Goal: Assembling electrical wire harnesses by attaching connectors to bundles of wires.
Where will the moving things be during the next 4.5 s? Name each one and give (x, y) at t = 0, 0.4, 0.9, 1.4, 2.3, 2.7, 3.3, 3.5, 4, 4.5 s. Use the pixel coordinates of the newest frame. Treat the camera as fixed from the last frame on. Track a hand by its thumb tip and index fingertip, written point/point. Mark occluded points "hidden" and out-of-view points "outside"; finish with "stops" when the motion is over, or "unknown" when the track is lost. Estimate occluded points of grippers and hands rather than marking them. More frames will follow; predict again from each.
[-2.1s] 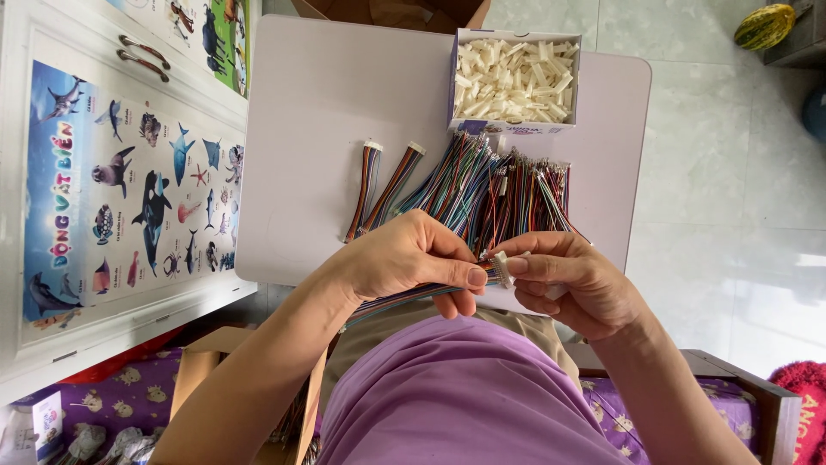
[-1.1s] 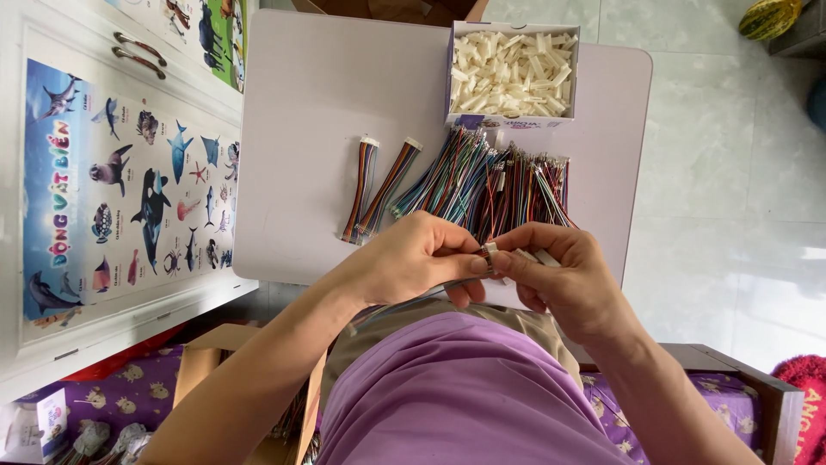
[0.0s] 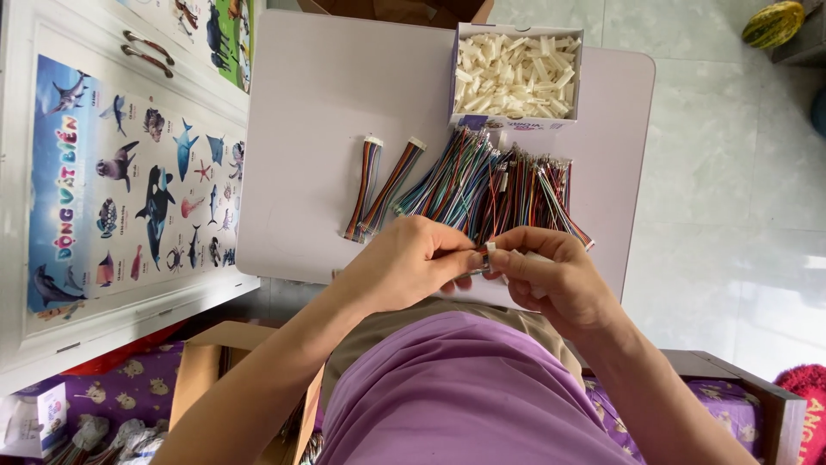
multicolored wire bundle: (432, 262) (415, 245) (417, 258) (416, 260) (413, 253) (416, 252) (390, 182) stops
multicolored wire bundle: (559, 209) (559, 209) (559, 209) (559, 209) (559, 209) (559, 209) (559, 209) (559, 209) (564, 205) (583, 189)
handful of white plastic connectors: (542, 273) (541, 279) (544, 282) (544, 284) (531, 259) (530, 255) hidden hidden hidden hidden
left hand: (480, 261)/(480, 269) (471, 259)/(457, 256) (476, 265)/(466, 260) (471, 266)/(458, 267) (469, 255)/(462, 261) (470, 255)/(457, 258) (440, 199)/(446, 166) (454, 221)/(462, 184) (431, 252)/(446, 225) (485, 303)/(500, 283)
right hand: (498, 257)/(493, 255) (511, 240)/(503, 241) (511, 240)/(503, 238) (507, 243)/(501, 241) (488, 247)/(485, 246) (494, 245)/(488, 245) (572, 218)/(552, 240) (646, 215)/(622, 231) (582, 249)/(596, 240) (585, 250)/(581, 262)

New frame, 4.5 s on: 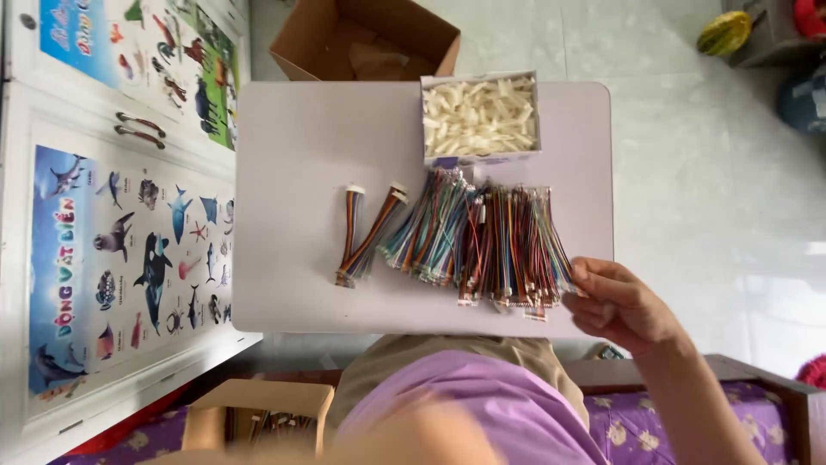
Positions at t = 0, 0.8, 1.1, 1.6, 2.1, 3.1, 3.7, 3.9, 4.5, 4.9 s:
multicolored wire bundle: (552, 248) (469, 235) (458, 254) (461, 322) (461, 330) (453, 320) (435, 284) (453, 312) (448, 303) (453, 308)
handful of white plastic connectors: hidden hidden hidden hidden hidden (536, 298) (527, 288) (526, 300) (520, 307) (532, 304)
left hand: (483, 343)/(497, 321) (491, 281)/(503, 268) (452, 211)/(467, 210) (501, 284)/(505, 284) (495, 289)/(503, 289) (483, 284)/(492, 286) (453, 253)/(469, 255) (474, 294)/(488, 296) (471, 267)/(488, 267) (484, 289)/(495, 287)
right hand: (579, 277)/(577, 289) (491, 293)/(484, 314) (479, 312)/(470, 326) (513, 239)/(497, 253) (506, 246)/(488, 269) (517, 243)/(510, 287) (519, 254)/(486, 237) (505, 272)/(486, 257) (505, 273)/(484, 264) (517, 272)/(509, 262)

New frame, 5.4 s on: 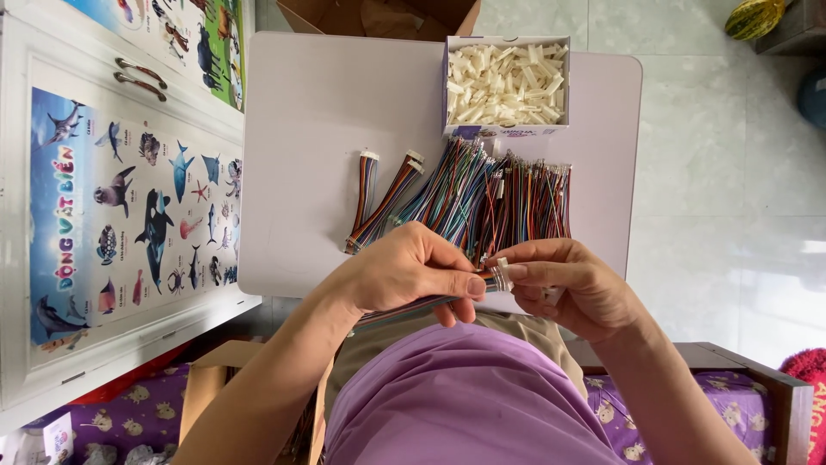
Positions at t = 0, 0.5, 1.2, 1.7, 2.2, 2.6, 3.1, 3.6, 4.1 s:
multicolored wire bundle: (423, 301) (417, 297) (413, 296) (430, 277) (446, 260) (446, 258) (370, 173) stops
handful of white plastic connectors: (551, 293) (547, 293) (538, 262) (528, 267) hidden hidden hidden hidden hidden
white plastic connector: (503, 273) (498, 271) (491, 263) (488, 264) (481, 255) (487, 249) (378, 124) stops
left hand: (480, 285)/(479, 299) (481, 280)/(473, 295) (476, 275)/(474, 287) (480, 270)/(476, 283) (472, 269)/(462, 283) (470, 254)/(453, 267) (415, 169)/(392, 133) (470, 208)/(471, 201) (485, 233)/(482, 234)
right hand: (517, 270)/(500, 261) (516, 266)/(496, 257) (496, 265)/(490, 254) (491, 264)/(484, 259) (483, 263)/(477, 261) (501, 245)/(490, 242) (563, 264)/(580, 262) (574, 272)/(579, 281) (564, 268)/(578, 278)

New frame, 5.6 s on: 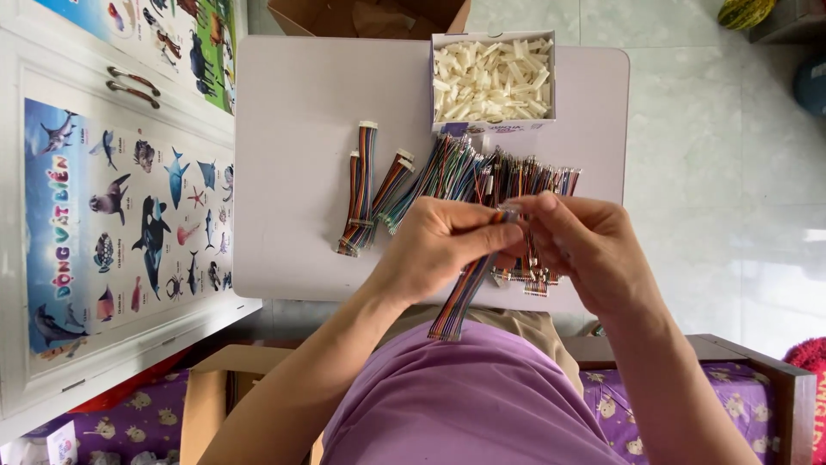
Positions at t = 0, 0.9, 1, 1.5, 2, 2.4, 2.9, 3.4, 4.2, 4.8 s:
multicolored wire bundle: (467, 282) (467, 289) (461, 278) (444, 287) (453, 284) (420, 296) (417, 294) (411, 292) (413, 301) (433, 266)
handful of white plastic connectors: hidden hidden hidden hidden hidden (545, 282) (544, 281) (537, 255) (520, 267) hidden
white plastic connector: hidden hidden hidden hidden hidden (503, 268) (499, 266) (492, 260) (479, 271) (477, 255)
left hand: (511, 234)/(523, 230) (505, 239)/(518, 242) (496, 232)/(516, 238) (478, 253)/(491, 259) (482, 263)/(495, 266) (477, 275)/(474, 291) (477, 277)/(474, 292) (476, 270)/(474, 284) (475, 279)/(474, 286) (474, 266)/(463, 284)
right hand: (537, 208)/(513, 219) (507, 208)/(495, 216) (516, 204)/(503, 215) (510, 250)/(486, 222) (511, 251)/(496, 251) (519, 266)/(505, 254) (516, 264)/(501, 254) (506, 262)/(495, 254) (482, 275)/(477, 268) (482, 262)/(475, 258)

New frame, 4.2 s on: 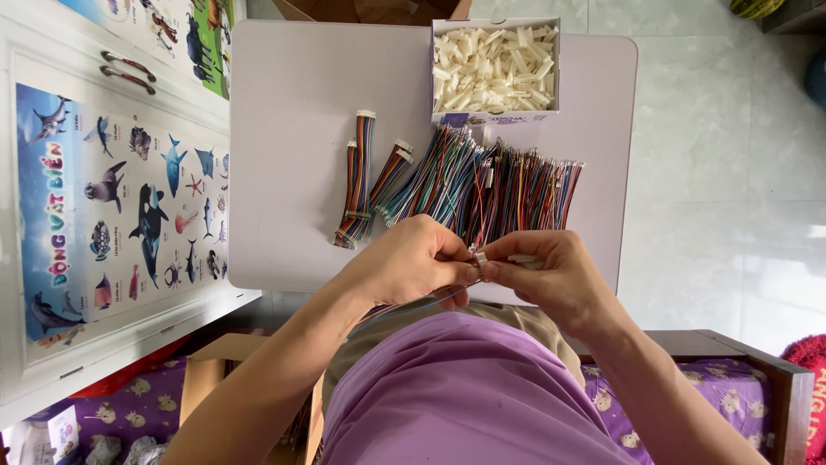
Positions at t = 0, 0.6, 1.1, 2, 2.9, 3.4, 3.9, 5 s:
multicolored wire bundle: (413, 294) (434, 259) (414, 245) (338, 185) stops
multicolored wire bundle: hidden hidden hidden hidden (500, 188) (487, 203) (465, 282) (457, 279)
handful of white plastic connectors: (523, 260) hidden hidden hidden (538, 285) hidden hidden hidden
white plastic connector: (481, 264) (479, 247) (494, 236) (382, 161) stops
left hand: (477, 272)/(475, 279) (476, 259)/(465, 278) (473, 260)/(456, 251) (464, 235)/(454, 237) (504, 230)/(503, 235) (497, 228)/(506, 228) (513, 237)/(519, 241) (500, 228)/(513, 239)
right hand: (484, 269)/(478, 261) (484, 255)/(477, 251) (502, 241)/(493, 239) (511, 260)/(525, 275) (525, 249)/(513, 270) (496, 275)/(486, 282) (536, 191)/(513, 213) (521, 191)/(494, 209)

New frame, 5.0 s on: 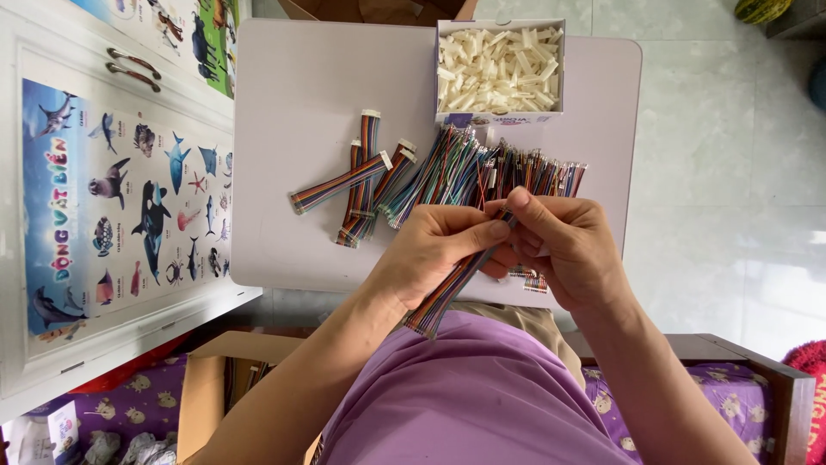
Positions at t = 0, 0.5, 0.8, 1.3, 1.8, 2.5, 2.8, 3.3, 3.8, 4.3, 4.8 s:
multicolored wire bundle: (457, 280) (450, 277) (446, 257) (441, 287) (446, 286) (416, 285) (414, 286) (411, 288) (412, 291) (430, 278) (438, 257)
handful of white plastic connectors: hidden hidden (523, 242) (523, 277) (535, 277) (540, 277) (539, 277) (544, 258) (524, 266) (524, 265) (519, 254)
white plastic connector: hidden hidden hidden hidden (490, 246) (498, 259) (495, 258) (492, 255) (482, 263) (482, 262) (479, 252)
left hand: (499, 229)/(512, 241) (494, 223)/(505, 235) (480, 215)/(494, 219) (482, 252)/(494, 255) (493, 270)/(499, 278) (476, 271)/(473, 284) (478, 268)/(475, 282) (478, 269)/(474, 279) (473, 274)/(467, 281) (473, 274)/(469, 284) (471, 263)/(466, 274)
right hand: (521, 193)/(494, 211) (514, 195)/(487, 210) (525, 202)/(494, 186) (505, 245)/(486, 243) (502, 244)/(480, 232) (512, 255)/(488, 243) (510, 254)/(487, 244) (505, 250)/(488, 243) (484, 263)/(479, 258) (485, 265)/(480, 258) (485, 253)/(480, 249)

